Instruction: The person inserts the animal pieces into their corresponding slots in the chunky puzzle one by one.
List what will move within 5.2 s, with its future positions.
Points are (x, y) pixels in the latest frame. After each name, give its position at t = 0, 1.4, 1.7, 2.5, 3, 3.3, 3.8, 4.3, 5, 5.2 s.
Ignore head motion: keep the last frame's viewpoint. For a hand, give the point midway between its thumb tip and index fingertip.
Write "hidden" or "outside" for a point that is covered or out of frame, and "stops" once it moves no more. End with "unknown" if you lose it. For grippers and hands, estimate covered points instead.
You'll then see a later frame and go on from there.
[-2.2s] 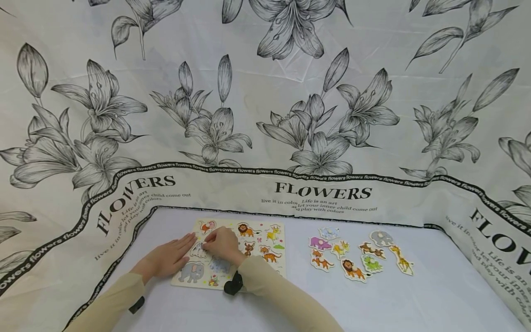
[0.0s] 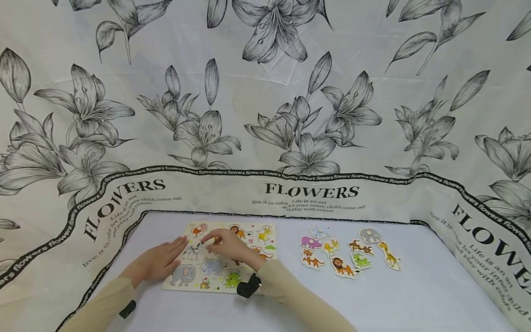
right hand: (213, 244) (267, 247) (279, 247) (327, 248) (345, 248) (356, 245) (374, 239) (380, 234) (379, 229) (378, 229)

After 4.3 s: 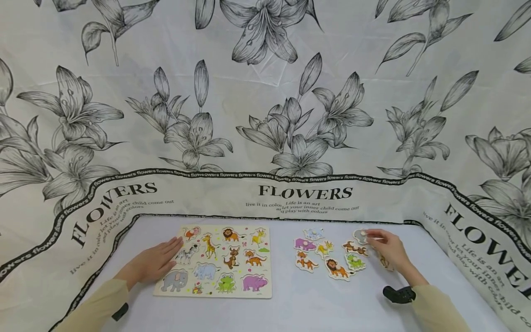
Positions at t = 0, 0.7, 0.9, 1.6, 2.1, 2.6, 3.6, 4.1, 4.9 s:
gray elephant puzzle piece: (362, 236) (362, 236) (362, 236) (361, 236) (361, 236) (360, 236) (360, 236) (360, 235) (350, 238)
right hand: (373, 234) (373, 229) (372, 230) (370, 231) (369, 233) (368, 233) (369, 234) (369, 233) (358, 235)

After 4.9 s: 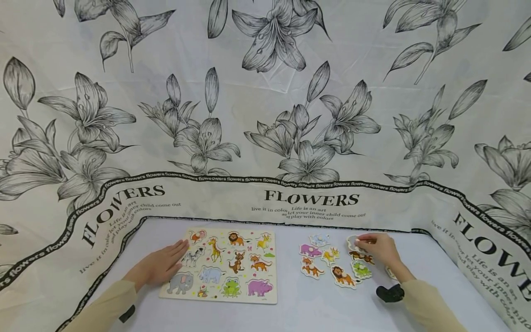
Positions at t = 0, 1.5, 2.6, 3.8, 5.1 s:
gray elephant puzzle piece: (357, 244) (325, 255) (295, 263) (265, 271) (229, 277)
right hand: (364, 242) (332, 251) (302, 259) (271, 268) (236, 272)

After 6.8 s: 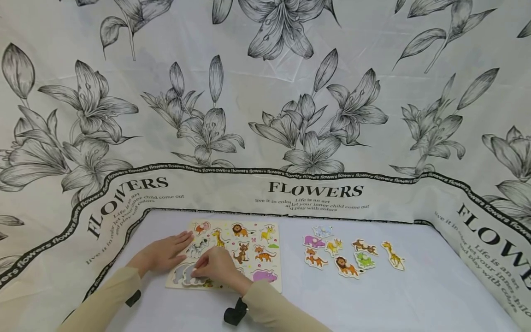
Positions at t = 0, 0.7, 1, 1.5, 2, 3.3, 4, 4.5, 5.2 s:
gray elephant puzzle piece: (193, 275) (186, 275) stops
right hand: (203, 270) (195, 269) (193, 269) (191, 269) (193, 271) (216, 265) (243, 259) (271, 253) (317, 256)

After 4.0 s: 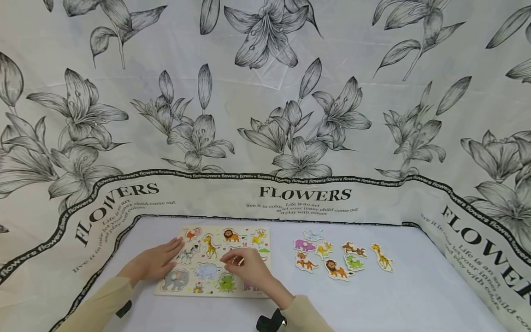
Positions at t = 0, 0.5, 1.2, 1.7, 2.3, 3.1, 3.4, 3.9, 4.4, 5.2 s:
yellow giraffe puzzle piece: (382, 258) (382, 258) (382, 258) (382, 258) (382, 258) (382, 258) (382, 258) (381, 258) (381, 257) (366, 254)
right hand: (233, 263) (261, 257) (307, 259) (332, 265) (368, 264) (392, 255) (391, 255) (390, 252) (389, 252) (374, 249)

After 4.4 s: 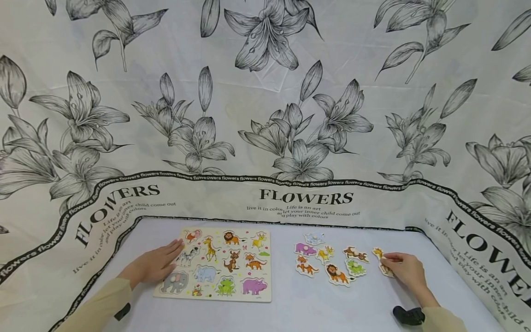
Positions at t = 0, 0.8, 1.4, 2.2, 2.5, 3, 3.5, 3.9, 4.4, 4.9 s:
yellow giraffe puzzle piece: (383, 263) (368, 259) (350, 259) (318, 263) (305, 261) (286, 256) (268, 253) (253, 254) (236, 253) (224, 255)
right hand: (392, 257) (376, 254) (358, 255) (325, 256) (312, 255) (293, 250) (276, 247) (261, 247) (245, 246) (232, 248)

